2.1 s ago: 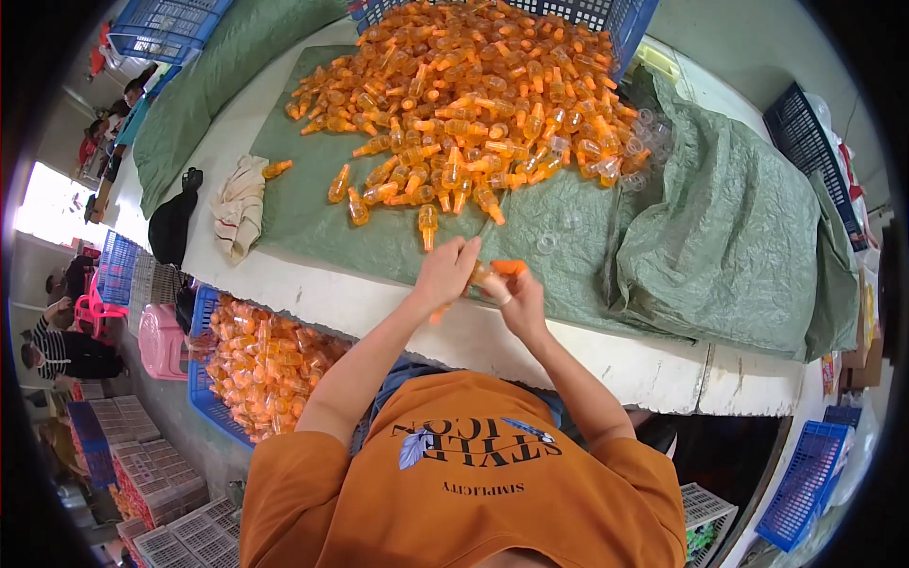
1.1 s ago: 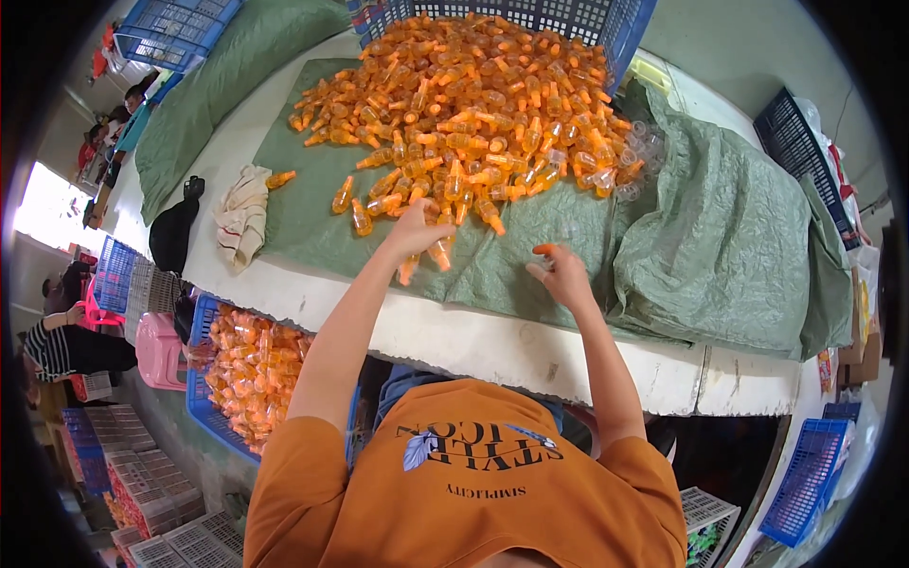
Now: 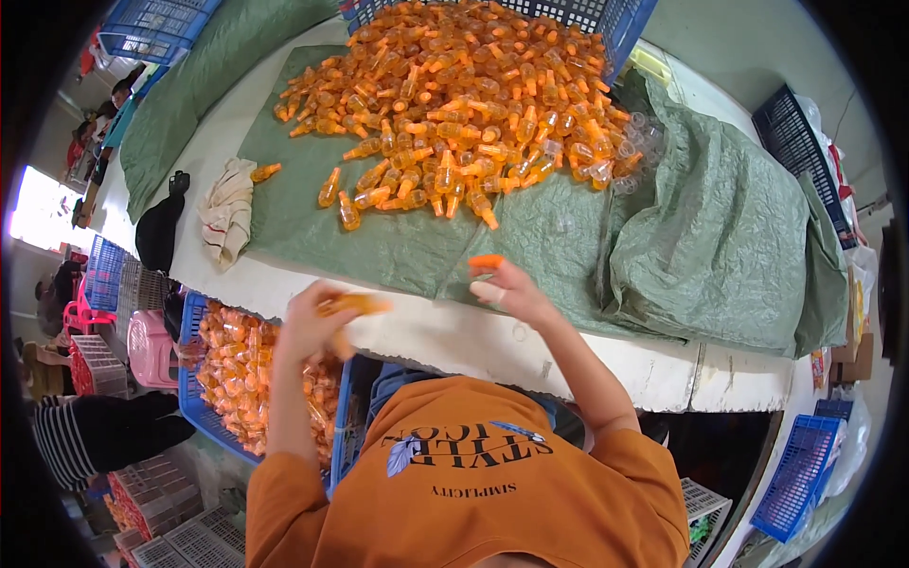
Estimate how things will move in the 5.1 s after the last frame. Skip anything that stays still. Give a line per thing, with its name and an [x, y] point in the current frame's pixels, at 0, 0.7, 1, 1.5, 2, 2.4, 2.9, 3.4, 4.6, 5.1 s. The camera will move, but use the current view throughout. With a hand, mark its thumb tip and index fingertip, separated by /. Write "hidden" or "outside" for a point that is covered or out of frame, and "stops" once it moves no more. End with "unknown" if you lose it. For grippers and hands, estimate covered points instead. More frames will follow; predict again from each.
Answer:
small orange bottle: [481, 209] [488, 212] [491, 215] [484, 253] [468, 251] hidden hidden hidden hidden hidden
small orange bottle: hidden hidden hidden hidden hidden hidden hidden hidden [415, 313] [425, 329]
small orange bottle: hidden hidden hidden hidden hidden hidden hidden hidden [456, 249] [475, 280]
clear plastic cap: hidden hidden hidden hidden hidden hidden hidden hidden [531, 283] [492, 285]
left hand: [353, 317]/[342, 302] [477, 210]/[488, 201] [475, 225]/[482, 207] [482, 225]/[480, 243] [468, 188]/[455, 192] [453, 203]/[431, 185] [455, 207]/[435, 177] [453, 222]/[445, 197] [438, 241]/[444, 247] [458, 250]/[458, 272]
right hand: [479, 282]/[477, 267] [557, 242]/[563, 224] [552, 247]/[553, 229] [494, 266]/[497, 241] [489, 263]/[494, 244] [615, 117]/[626, 114] [635, 130]/[653, 138] [590, 187]/[611, 173] [529, 300]/[530, 268] [482, 288]/[479, 278]

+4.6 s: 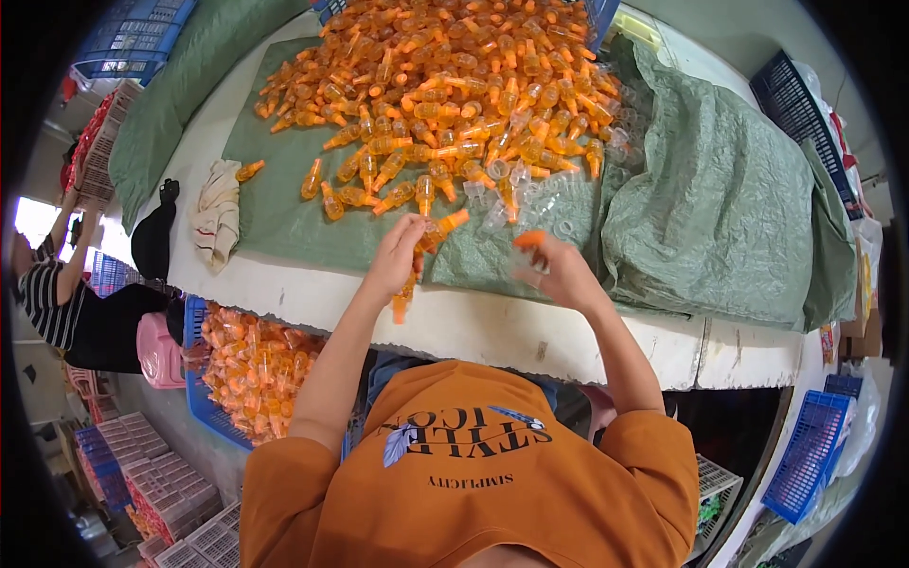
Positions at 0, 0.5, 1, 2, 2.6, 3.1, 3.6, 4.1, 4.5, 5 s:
small orange bottle: [403, 298] [414, 314] [417, 309] [394, 260] [383, 296] hidden hidden hidden hidden hidden
small orange bottle: [442, 230] [462, 261] [453, 263] [422, 236] [415, 277] hidden hidden hidden hidden hidden
small orange bottle: [425, 193] [425, 193] [425, 193] [447, 205] [428, 248] hidden hidden hidden hidden hidden
small orange bottle: [395, 199] [395, 199] [395, 199] [395, 199] [395, 199] [395, 199] [448, 197] [463, 233] [452, 243] [439, 255]
clear plastic cap: [523, 261] [479, 265] [471, 268] [428, 248] [423, 287] hidden hidden hidden hidden hidden
clear plastic cap: hidden hidden hidden hidden hidden hidden [517, 212] [482, 237] [463, 249] [441, 263]
left hand: [422, 223]/[430, 229] [443, 232]/[445, 253] [441, 231]/[438, 253] [427, 182]/[430, 189] [417, 237]/[410, 238] [315, 272]/[299, 252] [450, 182]/[436, 182] [463, 207]/[449, 219] [463, 173]/[461, 154] [459, 192]/[456, 173]
right hand: [521, 279]/[521, 245] [469, 269]/[466, 258] [462, 268]/[467, 255] [463, 234]/[473, 207] [447, 262]/[445, 249] [496, 249]/[483, 227] [505, 231]/[513, 208] [474, 238]/[480, 228] [486, 227]/[483, 214] [516, 214]/[526, 190]

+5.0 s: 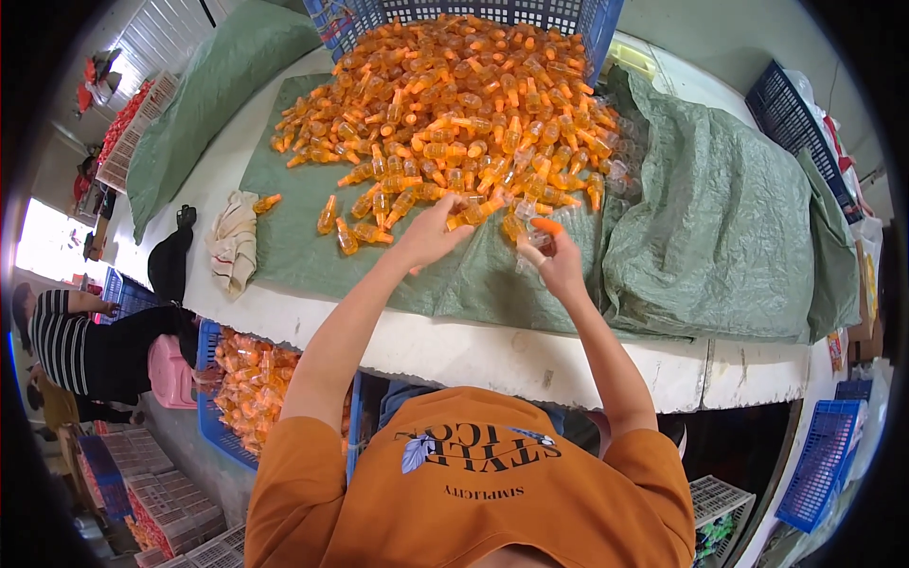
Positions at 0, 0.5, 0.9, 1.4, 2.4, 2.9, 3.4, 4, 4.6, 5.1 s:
small orange bottle: [447, 289] [435, 301] [435, 280] [436, 257] [405, 320] hidden hidden hidden hidden hidden
small orange bottle: [476, 213] [482, 263] [458, 242] [455, 242] [432, 307] hidden hidden hidden hidden hidden
small orange bottle: hidden [445, 218] hidden hidden [456, 284] hidden hidden hidden hidden hidden
small orange bottle: [513, 226] [513, 226] [513, 226] [513, 226] [513, 226] [513, 226] [508, 232] [481, 289] [442, 281] [412, 275]
small orange bottle: hidden hidden hidden hidden [399, 239] [399, 239] [399, 239] [399, 239] [398, 236] [436, 230]
clear plastic cap: [450, 296] [429, 309] hidden hidden [404, 328] hidden hidden hidden hidden hidden
clear plastic cap: hidden hidden hidden hidden hidden hidden [551, 281] [496, 290] [452, 288] [420, 286]
left hand: [466, 229]/[463, 210] [473, 233]/[473, 259] [478, 215]/[464, 217] [454, 236]/[455, 219] [433, 271]/[426, 261] [368, 296]/[358, 277] [502, 238]/[507, 222] [470, 256]/[468, 269] [415, 224]/[395, 216] [424, 208]/[424, 223]
right hand: [520, 249]/[528, 225] [480, 274]/[488, 252] [503, 267]/[505, 251] [523, 268]/[515, 258] [469, 280]/[468, 274] [549, 283]/[560, 268] [542, 285]/[560, 270] [483, 299]/[486, 278] [486, 248]/[499, 227] [478, 251]/[483, 233]

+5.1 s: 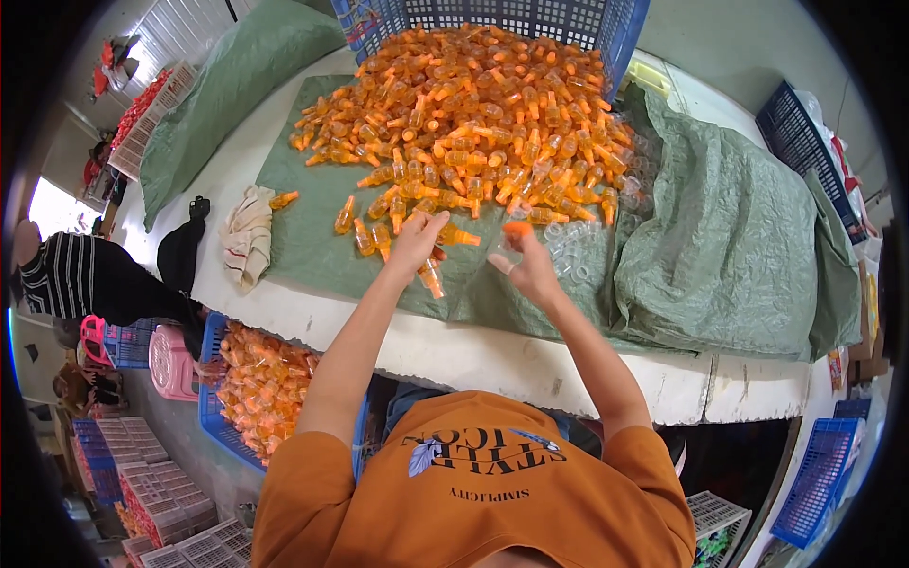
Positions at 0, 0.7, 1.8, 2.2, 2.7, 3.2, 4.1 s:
small orange bottle: [430, 278] [440, 285] [425, 283] [441, 307] [431, 313] hidden hidden
small orange bottle: [454, 236] [463, 268] [450, 271] [468, 299] [451, 301] hidden hidden
small orange bottle: hidden hidden [477, 240] [491, 261] [484, 263] [313, 334] hidden
clear plastic cap: [436, 290] hidden [428, 296] [445, 317] [435, 323] hidden hidden
clear plastic cap: hidden hidden [507, 247] [510, 270] [502, 264] [329, 333] hidden
left hand: [444, 214]/[443, 228] [468, 232]/[452, 233] [465, 226]/[463, 227] [484, 260]/[481, 249] [465, 254]/[467, 252] [309, 332]/[304, 326] [444, 257]/[421, 234]
right hand: [495, 258]/[500, 241] [482, 268]/[485, 258] [498, 262]/[506, 236] [497, 262]/[499, 254] [484, 278]/[492, 255] [520, 261]/[533, 230] [527, 245]/[534, 227]

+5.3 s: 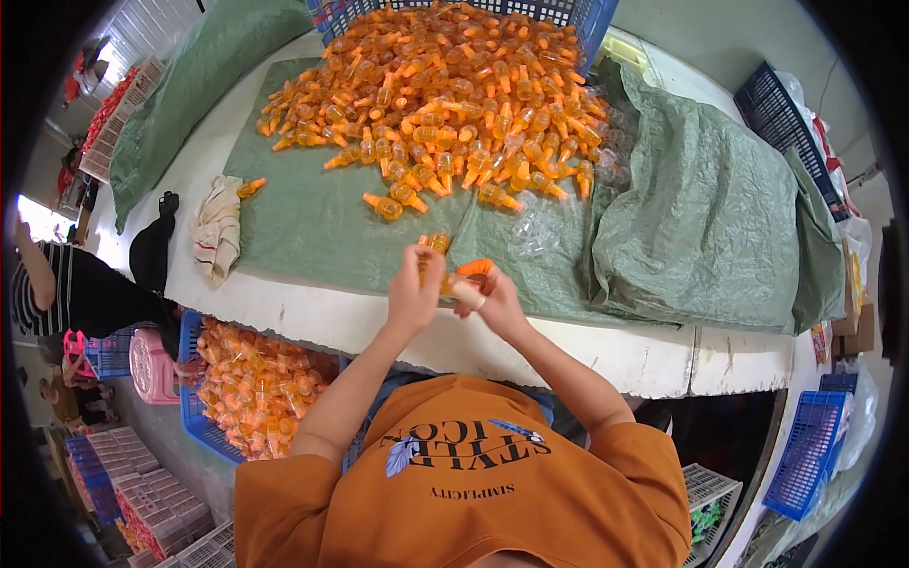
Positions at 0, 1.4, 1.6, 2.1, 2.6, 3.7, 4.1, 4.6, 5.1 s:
small orange bottle: [449, 284] [424, 313] [416, 330] [459, 308] [443, 257] [427, 308] [434, 290] [438, 292] hidden
small orange bottle: hidden [448, 267] [457, 288] [503, 266] hidden [448, 275] [456, 270] [460, 281] hidden
small orange bottle: [438, 243] [438, 243] [438, 243] [438, 243] hidden [477, 250] [454, 227] [483, 229] hidden
left hand: [429, 250]/[433, 263] [442, 251]/[442, 260] [445, 264]/[439, 274] [503, 249]/[486, 258] [454, 242]/[450, 233] [447, 238]/[463, 247] [455, 239]/[450, 222] [456, 231]/[464, 219] [265, 223]/[270, 248]
right hand: [455, 292]/[460, 282] [461, 276]/[463, 252] [453, 299]/[458, 281] [511, 266]/[513, 254] [544, 231]/[547, 204] [485, 264]/[485, 229] [489, 231]/[496, 228] [495, 253]/[501, 225] [501, 233]/[522, 209]

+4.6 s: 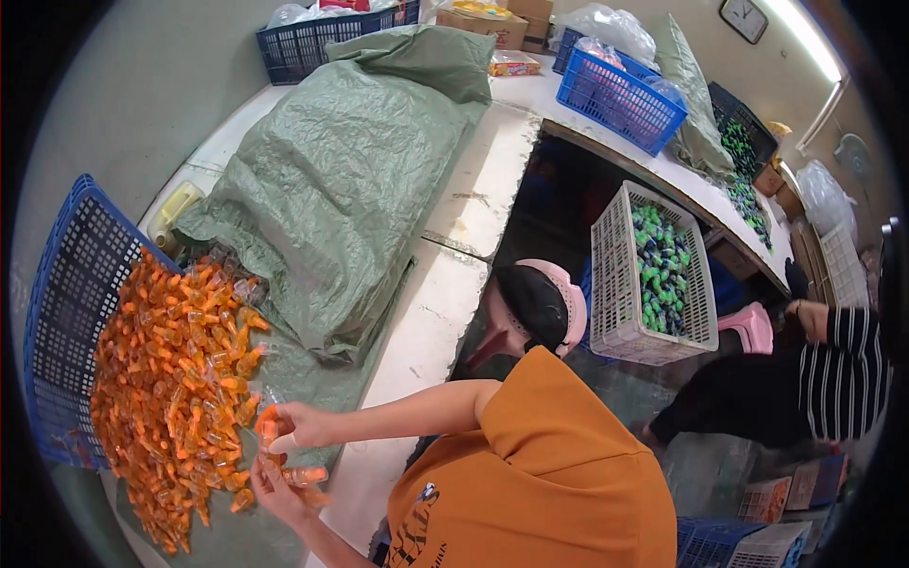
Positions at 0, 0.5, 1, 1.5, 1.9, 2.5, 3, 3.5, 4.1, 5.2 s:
small orange bottle: hidden hidden hidden hidden [264, 538] [262, 535] [282, 477] [289, 470] hidden hidden
left hand: [261, 468]/[256, 453] outside outside [212, 429]/[187, 431] [268, 479]/[242, 477] [266, 533]/[252, 527] [253, 473]/[275, 468] [268, 479]/[282, 478] [248, 472]/[237, 474] [276, 489]/[281, 493]
right hand: [276, 455]/[259, 436] [284, 413]/[267, 387] [283, 413]/[265, 393] [291, 393]/[271, 384] [311, 423]/[287, 427] [333, 418]/[311, 419] [293, 468]/[273, 464] [296, 470]/[295, 457] [274, 428]/[258, 422] [293, 491]/[284, 478]

